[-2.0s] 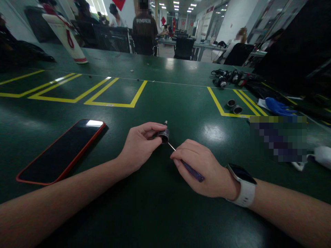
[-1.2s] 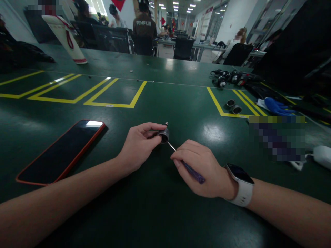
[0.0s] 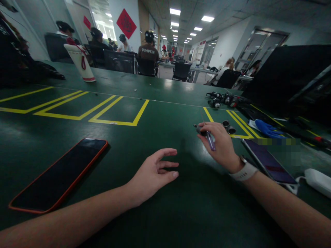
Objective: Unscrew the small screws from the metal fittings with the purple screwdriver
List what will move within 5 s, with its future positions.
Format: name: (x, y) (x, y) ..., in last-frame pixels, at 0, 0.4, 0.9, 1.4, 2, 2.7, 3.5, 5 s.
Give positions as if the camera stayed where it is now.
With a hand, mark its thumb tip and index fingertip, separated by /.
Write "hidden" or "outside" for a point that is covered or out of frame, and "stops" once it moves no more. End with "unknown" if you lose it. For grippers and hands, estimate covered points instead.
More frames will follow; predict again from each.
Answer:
purple screwdriver: (210, 141) (218, 119) (216, 124) (222, 119) (230, 114) (182, 145) (189, 142) (191, 165)
metal fitting: (201, 129) hidden hidden hidden (208, 108) stops
metal fitting: (226, 125) hidden hidden hidden (226, 119) (169, 154) (161, 155) (163, 151)
left hand: (178, 175)/(177, 152) (176, 178)/(179, 160) (174, 180)/(183, 169) (172, 179)/(182, 172) (170, 176)/(180, 169) (173, 169)/(169, 144) (164, 162)/(162, 146) (166, 155)/(164, 143)
right hand: (200, 136)/(200, 132) (216, 118)/(213, 116) (212, 124)/(213, 123) unknown

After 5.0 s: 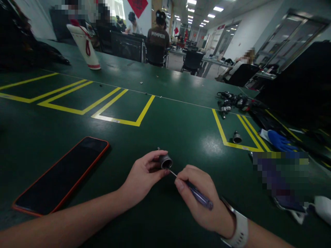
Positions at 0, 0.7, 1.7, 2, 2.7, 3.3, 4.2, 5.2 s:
purple screwdriver: (197, 194) (202, 203) (195, 202) (203, 201) (204, 180) (200, 176) (210, 162) (209, 164)
metal fitting: (165, 162) (164, 162) (159, 164) (160, 160) (171, 150) (171, 154) (161, 144) (165, 146)
left hand: (169, 170)/(167, 153) (166, 173)/(167, 155) (160, 175)/(163, 157) (164, 169)/(162, 152) (174, 158)/(174, 144) (168, 158)/(176, 150) (166, 150)/(162, 136) (170, 152)/(166, 139)
right hand: (177, 185)/(178, 192) (184, 192)/(180, 203) (176, 190)/(174, 202) (184, 188)/(181, 199) (188, 172)/(187, 181) (183, 171)/(189, 181) (194, 154)/(195, 164) (188, 153)/(179, 156)

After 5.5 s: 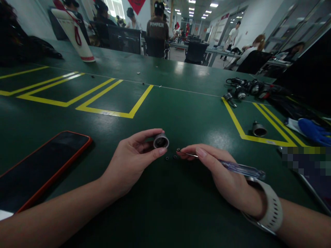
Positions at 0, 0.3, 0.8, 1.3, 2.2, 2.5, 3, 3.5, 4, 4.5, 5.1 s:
purple screwdriver: (234, 167) (235, 166) (234, 142) (273, 171) (267, 169) (232, 153) (199, 179) (196, 189) (194, 191) (192, 194) (213, 146)
small dark ring nut: (178, 149) (193, 165) (227, 200) (225, 197) (222, 193) (169, 145) hidden hidden hidden hidden hidden
left hand: (167, 149)/(163, 131) (167, 150)/(164, 132) (169, 151)/(166, 132) (170, 151)/(167, 132) (167, 149)/(165, 130) (163, 145)/(161, 127) stops
right hand: (195, 149)/(181, 152) (199, 148)/(183, 157) (201, 138)/(209, 167) (221, 157)/(234, 190) (226, 154)/(236, 184) (191, 142)/(187, 154) (171, 156)/(164, 162) (168, 161)/(163, 165) (168, 162)/(163, 167) (167, 163)/(163, 167) (179, 136)/(184, 155)

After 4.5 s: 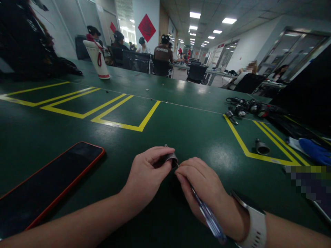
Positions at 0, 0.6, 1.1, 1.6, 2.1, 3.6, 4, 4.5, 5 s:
purple screwdriver: (206, 212) (223, 163) (222, 164) (221, 162) (219, 165) (222, 179) (229, 167) (222, 165) (228, 162)
right hand: (180, 178)/(175, 181) (190, 151)/(194, 171) (189, 152)/(192, 172) (189, 152)/(195, 174) (187, 155)/(192, 175) (185, 165)/(188, 184) (194, 156)/(204, 184) (189, 159)/(203, 184) (196, 157)/(203, 183)

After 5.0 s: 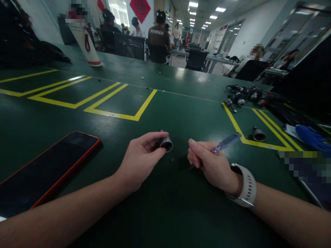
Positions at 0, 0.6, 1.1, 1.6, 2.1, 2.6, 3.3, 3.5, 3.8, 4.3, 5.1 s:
purple screwdriver: (221, 146) (205, 170) (203, 179) (203, 180) (203, 179) (207, 180) (203, 174) (203, 174) (205, 173) (203, 173) (200, 187)
left hand: (171, 147)/(170, 134) (169, 149)/(171, 135) (168, 149)/(171, 137) (168, 150)/(171, 137) (169, 150)/(172, 137) (169, 151)/(172, 137) (168, 152)/(174, 140) (168, 152)/(174, 138) (168, 152)/(173, 138) stops
right hand: (190, 142)/(197, 167) (179, 158)/(170, 161) (179, 164)/(167, 167) (179, 166)/(168, 169) (179, 163)/(169, 166) (180, 163)/(169, 166) (178, 161)/(170, 165) (178, 162)/(169, 164) (179, 160)/(170, 164) (178, 160)/(167, 161) (177, 168)/(166, 166)

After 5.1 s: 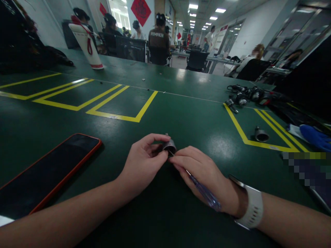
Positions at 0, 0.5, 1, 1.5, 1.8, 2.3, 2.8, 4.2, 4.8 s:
purple screwdriver: (202, 189) (203, 180) (207, 170) (208, 151) (208, 151) (205, 155) (200, 162) (202, 154) (201, 154)
metal fitting: (170, 147) (171, 148) (171, 145) (167, 142) stops
left hand: (171, 151)/(172, 141) (172, 154)/(174, 143) (174, 151)/(173, 138) (170, 145)/(168, 134) stops
right hand: (179, 170)/(167, 168) (179, 165)/(168, 166) (178, 163)/(184, 160) (189, 147)/(180, 148) (189, 146)/(181, 147) (186, 150)/(176, 152) (182, 158)/(171, 155) (184, 150)/(176, 151) (184, 150)/(176, 152)

